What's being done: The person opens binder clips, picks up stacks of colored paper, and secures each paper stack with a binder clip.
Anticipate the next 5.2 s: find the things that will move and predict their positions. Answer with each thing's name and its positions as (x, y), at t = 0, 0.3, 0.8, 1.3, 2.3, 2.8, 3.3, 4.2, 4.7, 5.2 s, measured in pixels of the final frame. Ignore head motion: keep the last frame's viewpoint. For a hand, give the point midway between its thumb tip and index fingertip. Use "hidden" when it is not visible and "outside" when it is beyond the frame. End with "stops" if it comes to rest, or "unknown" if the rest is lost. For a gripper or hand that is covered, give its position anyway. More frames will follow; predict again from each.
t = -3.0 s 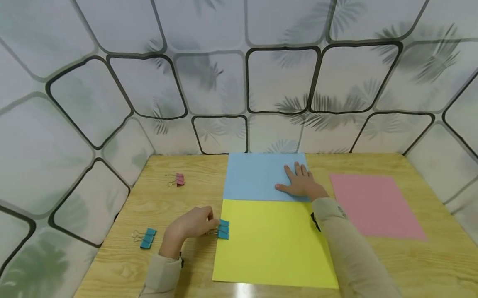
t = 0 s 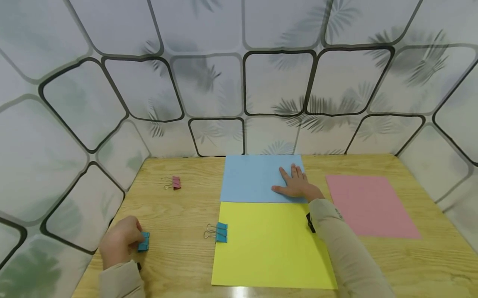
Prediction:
teal binder clip: (143, 242) (148, 237) (160, 228) (176, 220) (179, 218) (175, 213) (173, 193) (168, 181) (168, 179) (169, 184)
left hand: (137, 237) (143, 235) (157, 223) (177, 212) (172, 210) (168, 205) (168, 190) (173, 184) (176, 183) (179, 185)

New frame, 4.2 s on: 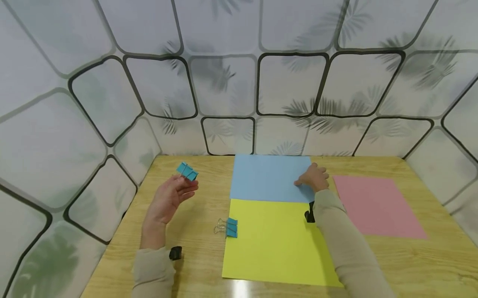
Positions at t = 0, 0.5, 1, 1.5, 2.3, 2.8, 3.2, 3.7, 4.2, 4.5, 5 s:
teal binder clip: (187, 172) (189, 170) (193, 173) (192, 172) (189, 171) (188, 173) (186, 172) (182, 171) (182, 171) (179, 170) (178, 168)
blue paper stack: (273, 178) (273, 178) (273, 178) (273, 177) (273, 177) (273, 177) (275, 177) (274, 176) (275, 177) (276, 176) (281, 172)
left hand: (187, 178) (191, 177) (194, 179) (194, 179) (190, 178) (188, 179) (187, 178) (183, 178) (183, 179) (180, 176) (177, 176)
right hand: (304, 173) (305, 173) (306, 173) (308, 176) (306, 177) (309, 174) (308, 174) (309, 174) (307, 174) (309, 172) (315, 171)

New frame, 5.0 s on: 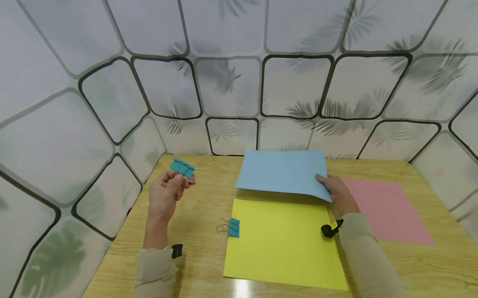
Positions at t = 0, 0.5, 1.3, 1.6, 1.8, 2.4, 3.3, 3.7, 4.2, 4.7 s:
teal binder clip: (182, 168) (186, 169) (215, 180) (226, 186) (228, 189) (231, 191) (233, 192) (235, 194) stops
blue paper stack: (284, 173) (288, 169) (303, 175) (298, 188) (298, 189) (300, 188) (299, 191) (300, 193) (298, 193) (295, 193)
left hand: (181, 176) (184, 176) (210, 184) (219, 189) (222, 192) (225, 195) (227, 196) (228, 198) (231, 200) (232, 201)
right hand: (319, 173) (327, 173) (344, 174) (339, 178) (339, 178) (341, 179) (338, 181) stops

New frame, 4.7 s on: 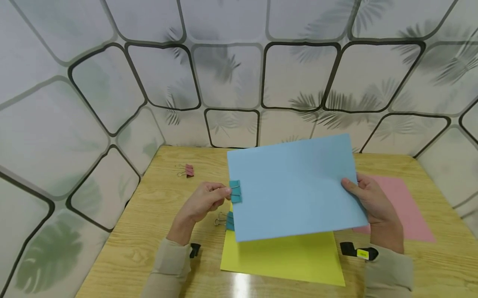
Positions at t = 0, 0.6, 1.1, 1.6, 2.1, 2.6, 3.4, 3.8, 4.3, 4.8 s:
teal binder clip: (235, 191) (234, 192) (229, 182) (228, 158) (230, 159) (235, 158) (239, 156) (243, 160) stops
blue paper stack: (295, 188) (292, 188) (292, 181) (291, 165) (287, 160) (286, 161) (284, 162) (285, 166) (283, 169) (282, 170)
left hand: (230, 195) (226, 196) (220, 181) (219, 157) (222, 157) (227, 157) (234, 156) (237, 161) (235, 163) (238, 166)
right hand: (339, 177) (336, 177) (336, 175) (342, 170) (334, 164) (331, 165) (321, 166) (321, 170) stops

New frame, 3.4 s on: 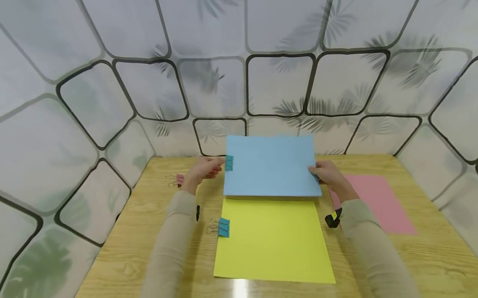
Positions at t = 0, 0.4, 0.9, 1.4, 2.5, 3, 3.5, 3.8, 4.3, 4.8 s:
teal binder clip: (229, 163) (232, 167) (233, 169) stops
blue paper stack: (272, 166) (273, 170) (271, 173) (271, 174) stops
left hand: (224, 164) (227, 168) (225, 171) (228, 173) (228, 170) (223, 171) (219, 176) stops
right hand: (308, 168) (308, 172) (307, 176) (306, 174) (307, 173) (307, 176) (311, 168) (311, 176) (312, 176) (314, 179)

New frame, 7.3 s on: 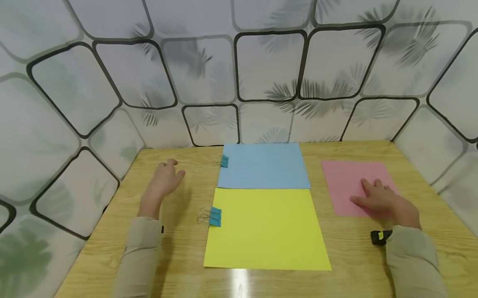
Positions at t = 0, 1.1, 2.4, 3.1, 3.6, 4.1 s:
pink binder clip: hidden (170, 171) (166, 163) (141, 154) (147, 151) (142, 149)
left hand: (180, 165) (159, 167) (160, 166) (136, 160) (145, 155) (145, 156)

